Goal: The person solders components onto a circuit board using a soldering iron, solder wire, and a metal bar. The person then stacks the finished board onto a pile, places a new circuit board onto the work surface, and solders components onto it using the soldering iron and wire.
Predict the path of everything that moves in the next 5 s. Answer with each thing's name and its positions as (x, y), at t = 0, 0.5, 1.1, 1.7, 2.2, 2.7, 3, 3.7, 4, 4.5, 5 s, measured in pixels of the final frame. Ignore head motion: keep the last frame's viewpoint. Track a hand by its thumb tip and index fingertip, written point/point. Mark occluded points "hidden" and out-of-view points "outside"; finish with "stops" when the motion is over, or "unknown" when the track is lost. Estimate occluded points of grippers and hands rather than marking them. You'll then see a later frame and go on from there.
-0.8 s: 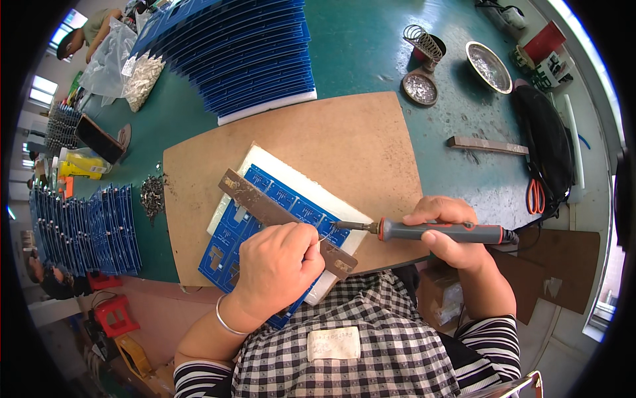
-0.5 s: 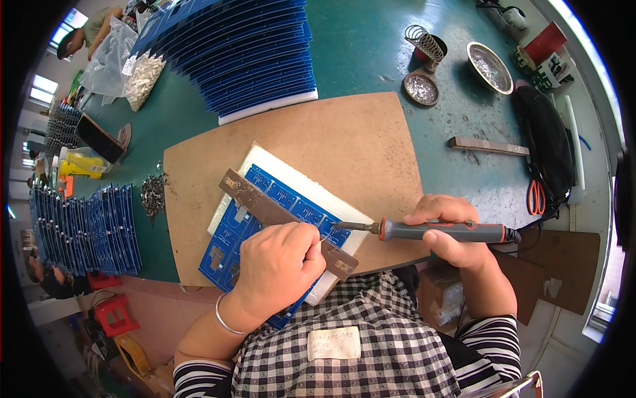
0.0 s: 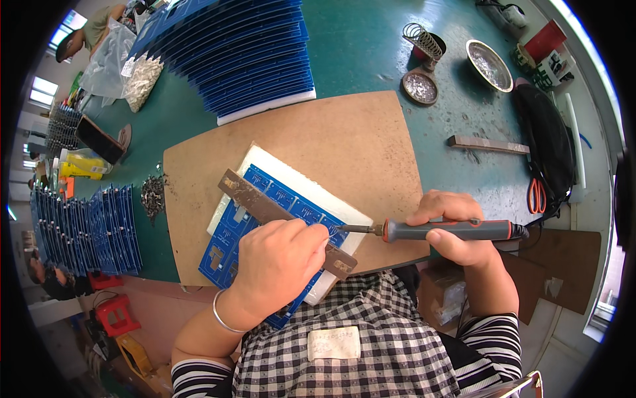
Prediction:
grey and red soldering iron: (432, 231) (443, 241) (435, 243) (437, 243) (436, 243) (442, 249) (439, 248) (448, 240) (508, 170) (494, 132) (492, 153)
thin solder wire: (332, 235) (331, 246) (333, 238) (335, 233) (267, 225) (267, 228) (287, 234) (287, 235) (270, 238) hidden hidden
left hand: (314, 243)/(316, 240) (311, 249)/(313, 246) (314, 243)/(315, 243) (318, 239)/(318, 237) (256, 231)/(253, 229) (255, 234)/(251, 234) (272, 239)/(268, 238) (271, 240)/(267, 241) (257, 242)/(254, 242) (197, 255)/(194, 269) (226, 284)/(247, 287)
right hand: (427, 239)/(412, 223) (441, 249)/(428, 233) (430, 252)/(417, 236) (432, 252)/(419, 235) (434, 251)/(420, 235) (441, 257)/(428, 240) (438, 255)/(425, 238) (446, 245)/(435, 226) (513, 170)/(514, 168) (511, 146)/(501, 136) (427, 179)/(415, 157)

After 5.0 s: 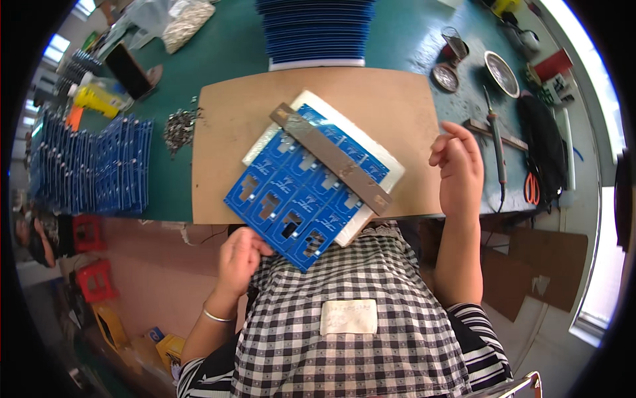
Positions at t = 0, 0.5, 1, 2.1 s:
flat brown metal bar: (331, 157) (336, 149) (437, 140) (435, 133)
blue circuit board panel: (306, 187) (302, 191) (128, 182) (118, 159)
left hand: (242, 229)/(262, 236) (291, 226)/(303, 217) (133, 226)/(141, 211) (107, 204)/(102, 181)
right hand: (449, 142)/(439, 126) (344, 160)/(334, 122) (442, 156)/(441, 125) (443, 155)/(442, 125)

